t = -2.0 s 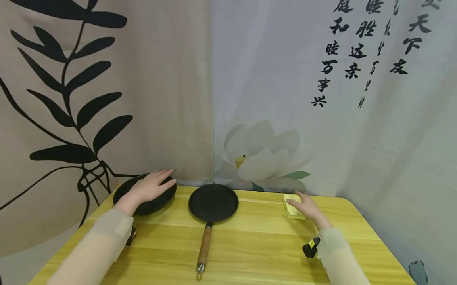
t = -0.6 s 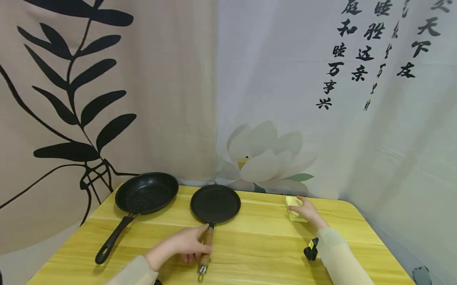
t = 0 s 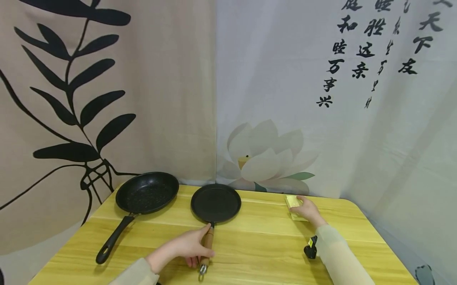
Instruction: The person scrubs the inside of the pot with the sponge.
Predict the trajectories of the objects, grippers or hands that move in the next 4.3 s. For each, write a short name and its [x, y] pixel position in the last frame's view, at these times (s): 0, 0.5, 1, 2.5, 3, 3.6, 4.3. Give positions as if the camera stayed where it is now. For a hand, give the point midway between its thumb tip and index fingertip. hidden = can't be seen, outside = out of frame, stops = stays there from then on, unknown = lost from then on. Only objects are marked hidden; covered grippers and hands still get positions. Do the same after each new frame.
small black pan with wooden handle: [216, 206] [216, 206] [216, 206] [235, 210] stops
yellow sponge: [297, 207] [298, 206] [294, 203] [282, 202] [278, 200] [262, 205] [253, 213]
left hand: [209, 237] [209, 237] [209, 238] [232, 243] stops
right hand: [289, 202] [290, 201] [287, 198] [275, 197] [270, 197] [256, 203] [246, 212]

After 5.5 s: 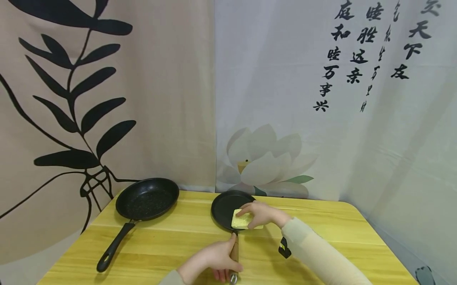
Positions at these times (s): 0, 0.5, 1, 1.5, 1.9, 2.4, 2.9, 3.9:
yellow sponge: [246, 219] [243, 219] [239, 219] [234, 218] [233, 217] [230, 215] [228, 212] [226, 209]
right hand: [239, 221] [236, 222] [232, 222] [227, 221] [224, 220] [221, 218] [218, 216] [217, 211]

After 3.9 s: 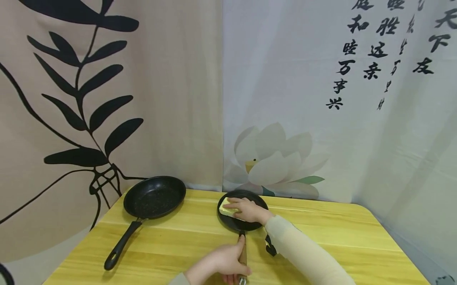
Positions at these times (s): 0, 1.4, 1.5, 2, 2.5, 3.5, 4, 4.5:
yellow sponge: [233, 209] [239, 203] [240, 203] [247, 203] [252, 205] [261, 210] [264, 215] [266, 220]
right hand: [224, 211] [230, 203] [230, 202] [237, 201] [241, 202] [250, 207] [253, 213] [255, 218]

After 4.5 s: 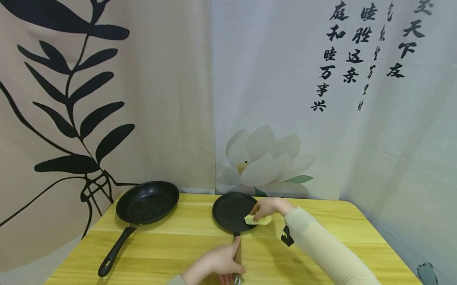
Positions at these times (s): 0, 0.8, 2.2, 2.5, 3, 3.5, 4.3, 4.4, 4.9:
yellow sponge: [258, 219] [257, 222] [244, 223] [242, 222] [239, 222] [236, 221] [230, 218] [229, 218] [227, 214]
right hand: [247, 218] [246, 223] [234, 224] [232, 224] [229, 224] [227, 224] [221, 220] [220, 219] [219, 216]

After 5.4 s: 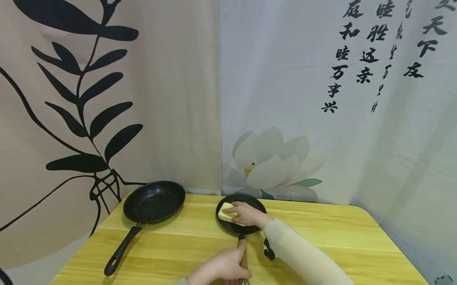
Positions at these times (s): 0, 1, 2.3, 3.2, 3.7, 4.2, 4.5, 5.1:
yellow sponge: [232, 214] [233, 208] [246, 207] [247, 213] [246, 217] [245, 218] [244, 219] [239, 221]
right hand: [222, 215] [224, 210] [236, 206] [238, 214] [239, 217] [238, 219] [237, 219] [231, 221]

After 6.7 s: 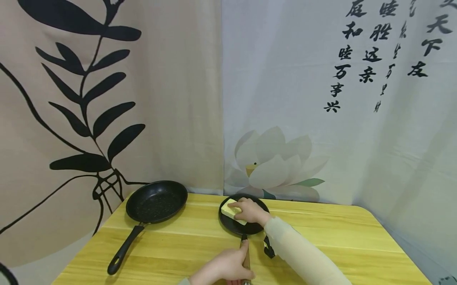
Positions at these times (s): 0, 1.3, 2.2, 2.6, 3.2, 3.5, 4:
yellow sponge: [234, 211] [246, 207] [250, 212] [250, 215] [249, 218] [248, 218] [244, 218]
right hand: [227, 211] [239, 206] [243, 212] [242, 216] [241, 219] [240, 219] [236, 218]

